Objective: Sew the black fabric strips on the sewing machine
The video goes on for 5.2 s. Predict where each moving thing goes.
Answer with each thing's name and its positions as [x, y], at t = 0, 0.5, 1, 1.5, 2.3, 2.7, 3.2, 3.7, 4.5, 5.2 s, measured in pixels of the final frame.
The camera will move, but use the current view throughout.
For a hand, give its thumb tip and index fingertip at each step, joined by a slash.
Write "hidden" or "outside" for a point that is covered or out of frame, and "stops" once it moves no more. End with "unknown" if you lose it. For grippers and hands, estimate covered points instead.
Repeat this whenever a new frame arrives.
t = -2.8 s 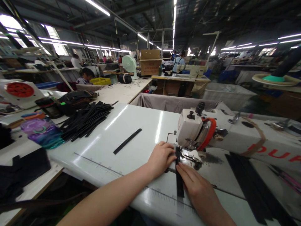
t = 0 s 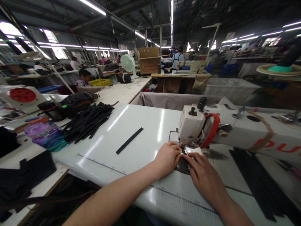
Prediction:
black fabric strip: [182, 149] [183, 149] [165, 128] [168, 173] [188, 187] [182, 177] [181, 176] [182, 176] [183, 172] [182, 154]
left hand: [182, 154]/[182, 159] [182, 154]/[181, 159] [170, 135]/[171, 137] [184, 168]/[187, 172] [180, 156]/[183, 155] [181, 155]/[183, 157] [182, 156]/[181, 160] [182, 156]/[183, 160] [183, 154]/[182, 158] [182, 154]/[183, 157]
right hand: [192, 164]/[183, 156] [193, 165]/[183, 157] [194, 166]/[184, 159] [189, 170]/[181, 163] [192, 169]/[181, 160] [192, 168]/[180, 158] [192, 168]/[180, 159] [191, 168]/[180, 159] [191, 164]/[181, 157] [193, 165]/[183, 163]

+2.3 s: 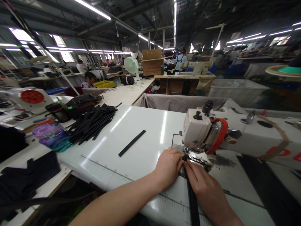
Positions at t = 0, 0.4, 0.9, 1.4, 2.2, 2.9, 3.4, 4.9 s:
black fabric strip: [192, 195] [185, 183] [185, 182] [185, 183] [187, 179] [186, 158] [186, 155] hidden
left hand: [184, 161]/[186, 160] [184, 160]/[187, 162] [186, 161]/[185, 165] [185, 161]/[186, 165] [186, 159]/[186, 162] [186, 158]/[187, 162] [186, 159]/[187, 163] [183, 143]/[185, 140]
right hand: [196, 175]/[184, 165] [196, 174]/[183, 163] [196, 174]/[184, 164] [195, 174]/[184, 164] [196, 170]/[185, 163] [197, 171]/[187, 169] [196, 169]/[186, 163] [203, 170]/[194, 167]

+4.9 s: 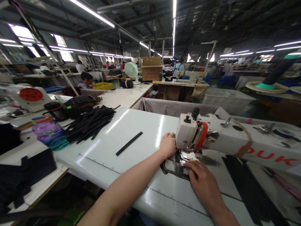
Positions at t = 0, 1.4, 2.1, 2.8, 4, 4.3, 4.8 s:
black fabric strip: hidden [168, 185] [122, 138] stops
black fabric strip: hidden hidden [222, 180] [183, 192] [178, 178] [179, 176] [178, 167]
left hand: [177, 145]/[179, 142] [181, 178]/[181, 179] [163, 150]/[167, 148] [180, 160]/[181, 155] [177, 160]/[178, 161] [178, 160]/[178, 162] [178, 156]/[180, 160]
right hand: [192, 168]/[185, 166] [182, 168]/[177, 161] [228, 181]/[226, 178] [186, 183]/[173, 176] [187, 178]/[176, 167] [186, 177]/[175, 166] [187, 176]/[179, 175]

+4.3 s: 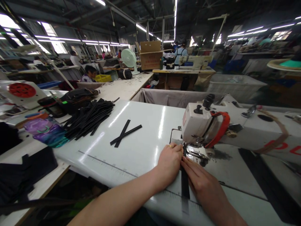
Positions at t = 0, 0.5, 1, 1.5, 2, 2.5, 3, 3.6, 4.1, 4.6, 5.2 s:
black fabric strip: [185, 171] [184, 163] [184, 155] [185, 150] [185, 148] [171, 148] [157, 148] [178, 181] [184, 170] [184, 169] [186, 162]
left hand: [183, 154]/[183, 156] [184, 151]/[186, 155] [185, 152]/[186, 156] [185, 153]/[185, 154] [185, 152]/[185, 155] [180, 142]/[182, 141] [165, 144]/[165, 141] [178, 163]/[181, 159] [184, 158]/[184, 156] [185, 156]/[186, 154] [183, 153]/[186, 154]
right hand: [193, 173]/[181, 161] [195, 172]/[186, 171] [194, 166]/[185, 160] [193, 164]/[184, 155] [193, 164]/[185, 155] [196, 164]/[185, 155] [194, 167]/[185, 161] [186, 172]/[180, 164] [190, 168]/[184, 160] [191, 168]/[184, 159] [194, 167]/[186, 163]

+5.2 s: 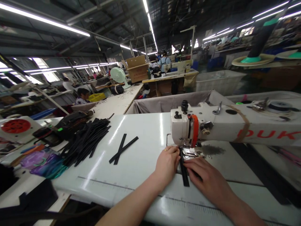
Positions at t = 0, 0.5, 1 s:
black fabric strip: [183, 164] [181, 157] [181, 152]
right hand: [190, 168]/[183, 166] [189, 167]/[184, 167] [189, 164]/[181, 158]

